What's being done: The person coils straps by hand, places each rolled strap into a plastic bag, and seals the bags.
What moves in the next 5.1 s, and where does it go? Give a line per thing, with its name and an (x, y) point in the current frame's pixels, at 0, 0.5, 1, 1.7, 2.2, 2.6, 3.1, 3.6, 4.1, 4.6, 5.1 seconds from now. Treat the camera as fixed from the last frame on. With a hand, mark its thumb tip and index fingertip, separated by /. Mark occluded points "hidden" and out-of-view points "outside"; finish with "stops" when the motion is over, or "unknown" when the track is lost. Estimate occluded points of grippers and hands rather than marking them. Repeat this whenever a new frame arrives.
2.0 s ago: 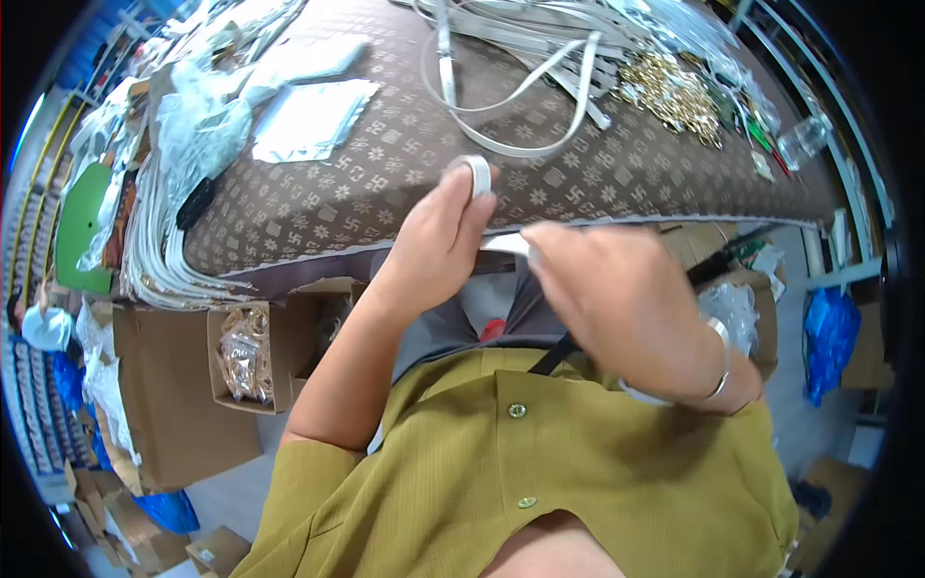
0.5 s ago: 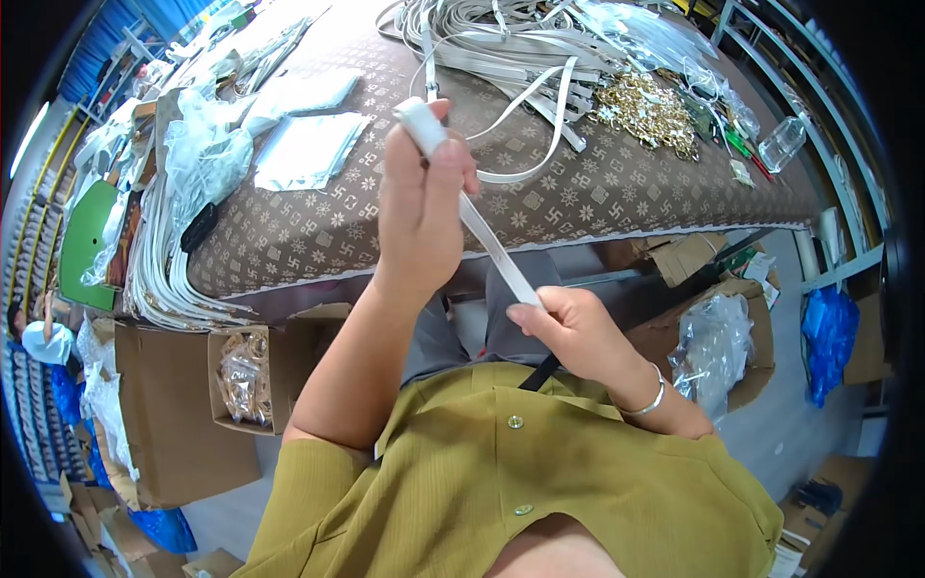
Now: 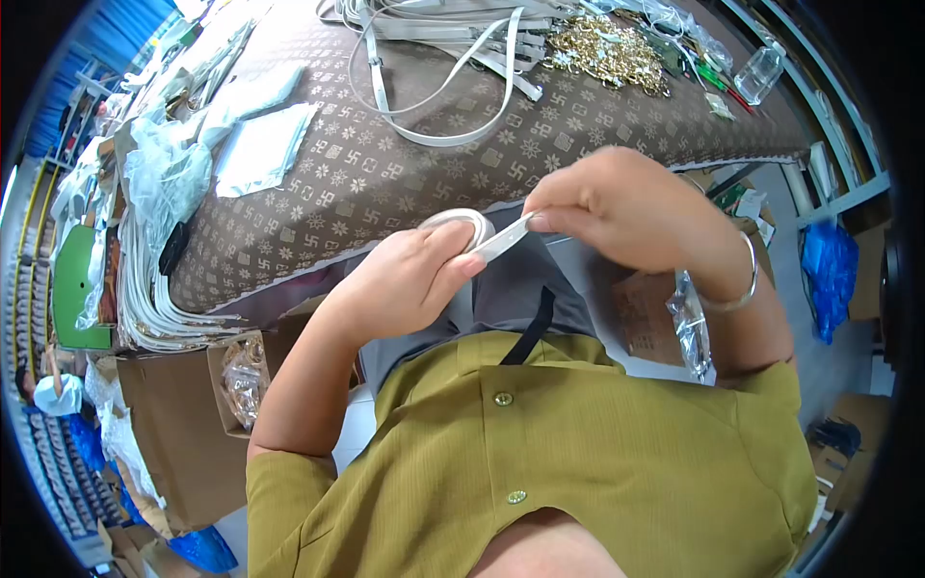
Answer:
white strap with metal clasps: (470, 231) (358, 196) (413, 173) (415, 242) (350, 159) (357, 152) (359, 154) (369, 173) (397, 220) (400, 211) (390, 183)
clear zip bag: hidden hidden hidden hidden hidden hidden (252, 139) (327, 128) (349, 141) (348, 137) (333, 135)
clear zip bag: hidden hidden hidden hidden hidden hidden hidden (265, 90) (285, 101) stops
left hand: (484, 260)/(469, 247) (263, 197)/(350, 197) (446, 210)/(425, 164) (402, 276)/(444, 259) (325, 161)/(354, 136) (351, 177)/(356, 152) (278, 134)/(271, 132) (330, 156)/(331, 158) (366, 172)/(363, 173) (320, 132)/(318, 134) (373, 154)/(366, 151)
right hand: (544, 223)/(541, 206) (480, 233)/(475, 211) (442, 238)/(444, 258) (437, 201)/(441, 195) (349, 179)/(365, 141) (373, 179)/(366, 123) (368, 176)/(365, 118) (381, 193)/(368, 119) (403, 243)/(388, 170) (405, 229)/(394, 167) (386, 193)/(395, 128)

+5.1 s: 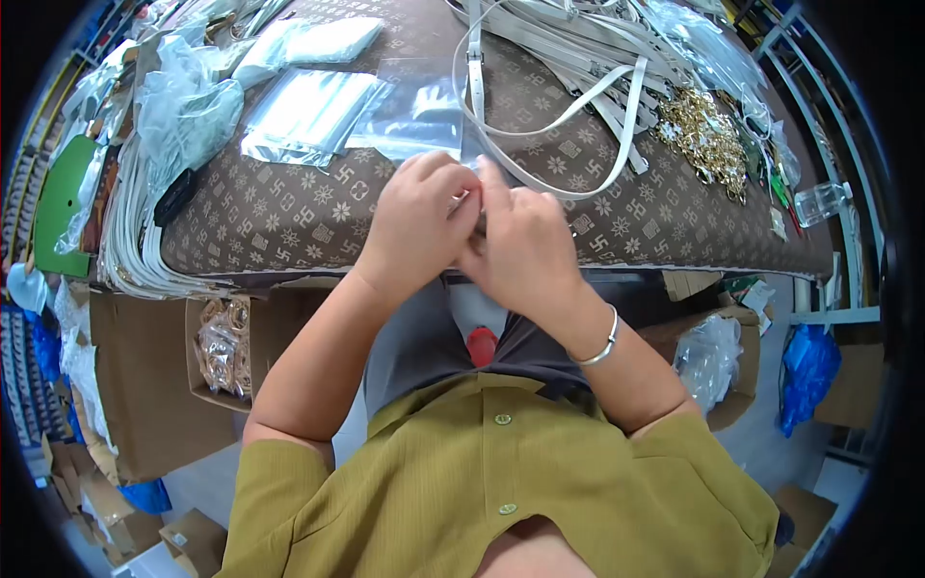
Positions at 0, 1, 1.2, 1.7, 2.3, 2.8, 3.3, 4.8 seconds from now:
white strap with metal clasps: (477, 224) (480, 213) (475, 210) (462, 212) (425, 163) (429, 165) (511, 263) (487, 255)
clear zip bag: (426, 142) (408, 199) (413, 185) (424, 196) (425, 174) (423, 170) (493, 228) (485, 228)
left hand: (475, 189)/(468, 183) (423, 209)/(449, 196) (418, 199)/(443, 182) (440, 192)/(463, 174) (488, 268)/(462, 205) (422, 220)/(435, 198) (448, 180)/(445, 142) (353, 252)/(344, 246)
right hand: (469, 234)/(501, 160) (483, 245)/(494, 185) (468, 249)/(482, 185) (483, 256)/(506, 190) (471, 230)/(466, 215) (505, 199)/(493, 178) (542, 162)/(532, 140) (601, 174)/(588, 167)

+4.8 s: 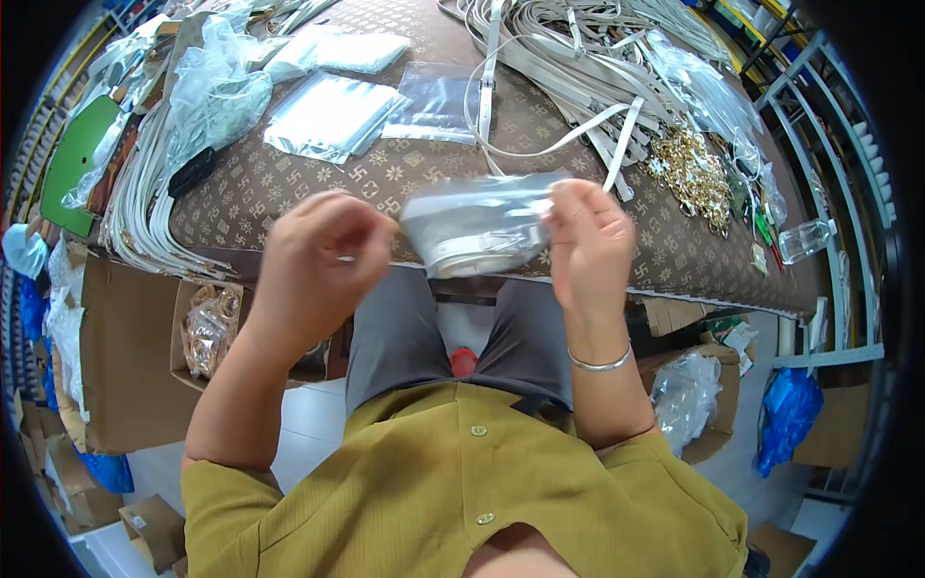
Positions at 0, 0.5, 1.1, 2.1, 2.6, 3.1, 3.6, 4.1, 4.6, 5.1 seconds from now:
white strap with metal clasps: (480, 249) (365, 288) (314, 346) stops
clear zip bag: (481, 224) (359, 282) (314, 343) stops
white strap with metal clasps: (538, 152) (538, 152) (504, 177) (644, 427) (492, 370) (399, 357) (421, 326) (431, 277) (423, 234) (499, 264)
left hand: (367, 227)/(360, 220) (313, 289)/(316, 264) (406, 200)/(434, 181) (428, 396)/(428, 382) (223, 312)/(229, 305) (372, 378)/(354, 338) (392, 354)/(391, 353) (404, 299)/(397, 280) (397, 270)/(451, 257) (490, 282)/(505, 274)
right hand: (584, 187)/(574, 182) (389, 207)/(390, 208) (489, 196)/(506, 202) unknown

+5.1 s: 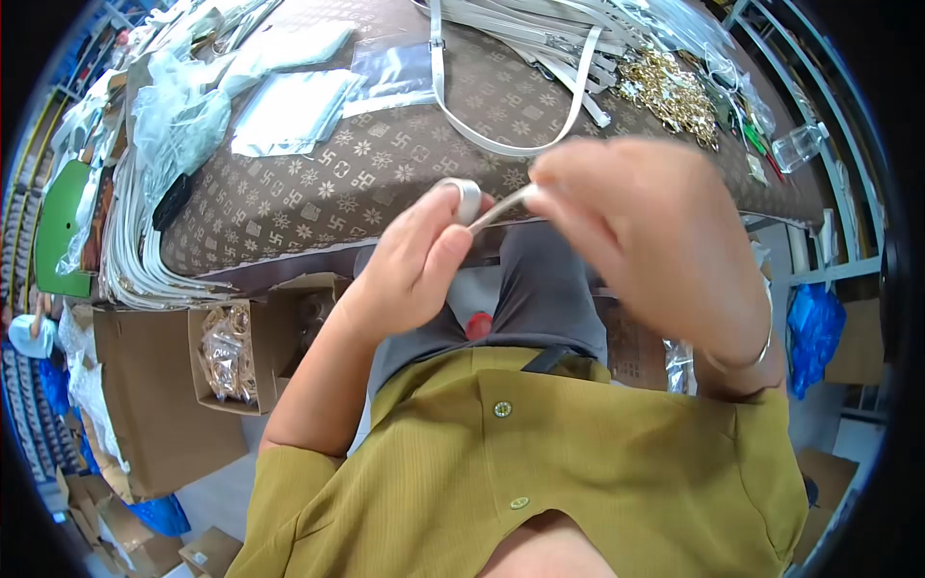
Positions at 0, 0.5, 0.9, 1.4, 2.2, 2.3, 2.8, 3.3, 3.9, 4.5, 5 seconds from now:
white strap with metal clasps: (474, 205) (436, 178) (410, 180) (472, 208) (313, 152) (280, 164) (373, 218) (432, 306) (378, 236) (367, 200) (392, 189)
left hand: (466, 224)/(483, 214) (402, 184)/(462, 190) (385, 135)/(421, 117) (449, 197)/(504, 216) (224, 121)/(258, 73) (191, 135)/(225, 87) (403, 252)/(381, 220) (418, 332)/(428, 332) (289, 215)/(376, 217) (329, 164)/(352, 135) (370, 145)/(384, 139)
right hand: (551, 203)/(556, 173) (477, 222)/(458, 185) (476, 303)/(474, 293) (500, 168)/(490, 168) (505, 273)/(499, 272) (485, 279)/(481, 276) (483, 304)/(496, 298) (530, 296)/(541, 281) (462, 248)/(447, 241) (458, 316)/(460, 304) (506, 326)/(500, 292)

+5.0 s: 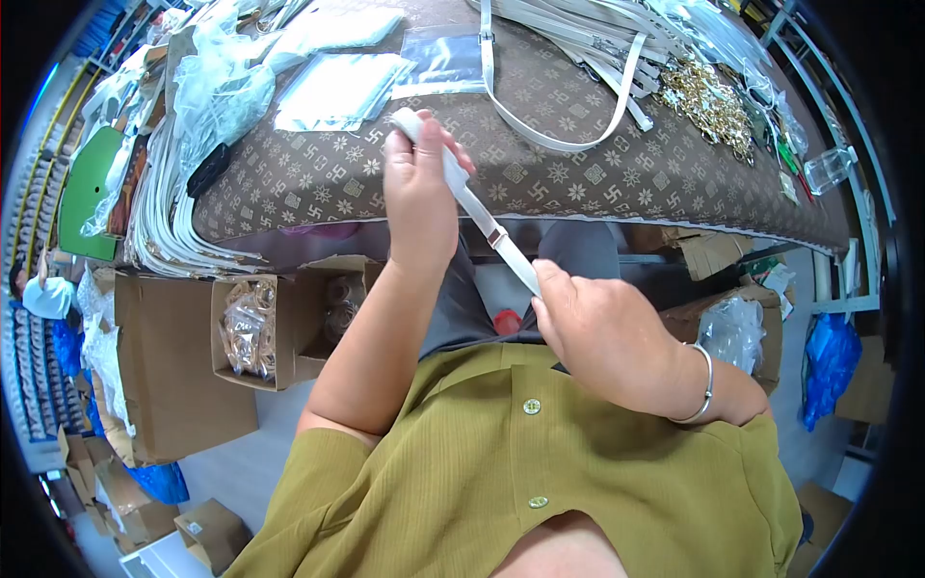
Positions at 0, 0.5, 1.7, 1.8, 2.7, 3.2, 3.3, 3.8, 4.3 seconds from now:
white strap with metal clasps: (445, 166) (529, 231) (495, 136) (493, 134) (506, 136) (497, 201) (496, 207) (495, 206) (526, 175)
clear zip bag: (441, 62) (441, 62) (441, 62) (441, 62) (449, 68) (470, 101) (467, 102) stops
left hand: (426, 121)/(438, 118) (523, 237)/(548, 256) (474, 156)/(488, 129) (472, 158)/(487, 133) (448, 104)/(448, 98) (484, 143)/(479, 142) (486, 148)/(480, 145) (482, 144)/(476, 141) (470, 121)/(465, 117)
right hand: (546, 311)/(543, 276) (571, 187)/(568, 181) (496, 174)/(502, 105) (488, 173)/(500, 104) (514, 162)/(520, 94) (505, 222)/(508, 148) (502, 225)/(505, 152) (503, 222)/(504, 149) (528, 215)/(534, 136)

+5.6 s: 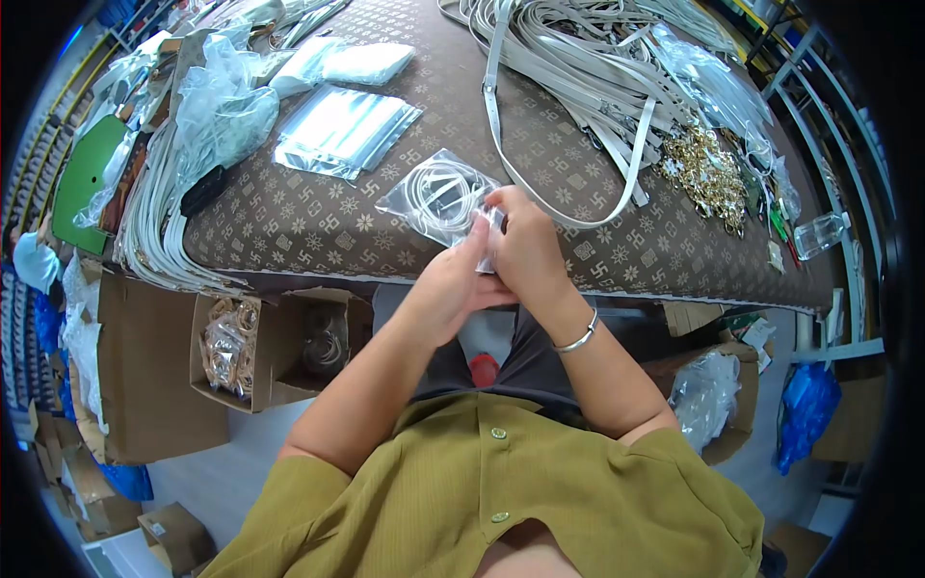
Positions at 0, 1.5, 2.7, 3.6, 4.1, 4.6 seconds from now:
white strap with metal clasps: (445, 199) (516, 282) (481, 285) (312, 358) stops
clear zip bag: (441, 202) (523, 263) (468, 262) (312, 355) stops
white strap with metal buckle: (582, 225) (582, 225) (582, 225) (477, 269) (451, 310) (580, 441)
left hand: (493, 232)/(508, 239) (544, 227)/(536, 213) (373, 281)/(355, 286) (426, 239)/(452, 220) (389, 375)/(424, 339) (281, 471)/(287, 459)
right hand: (487, 219)/(494, 197) (568, 213)/(559, 197) (535, 223)/(528, 217) (480, 291)/(479, 279) (488, 260)/(499, 251) (857, 303)/(862, 295)

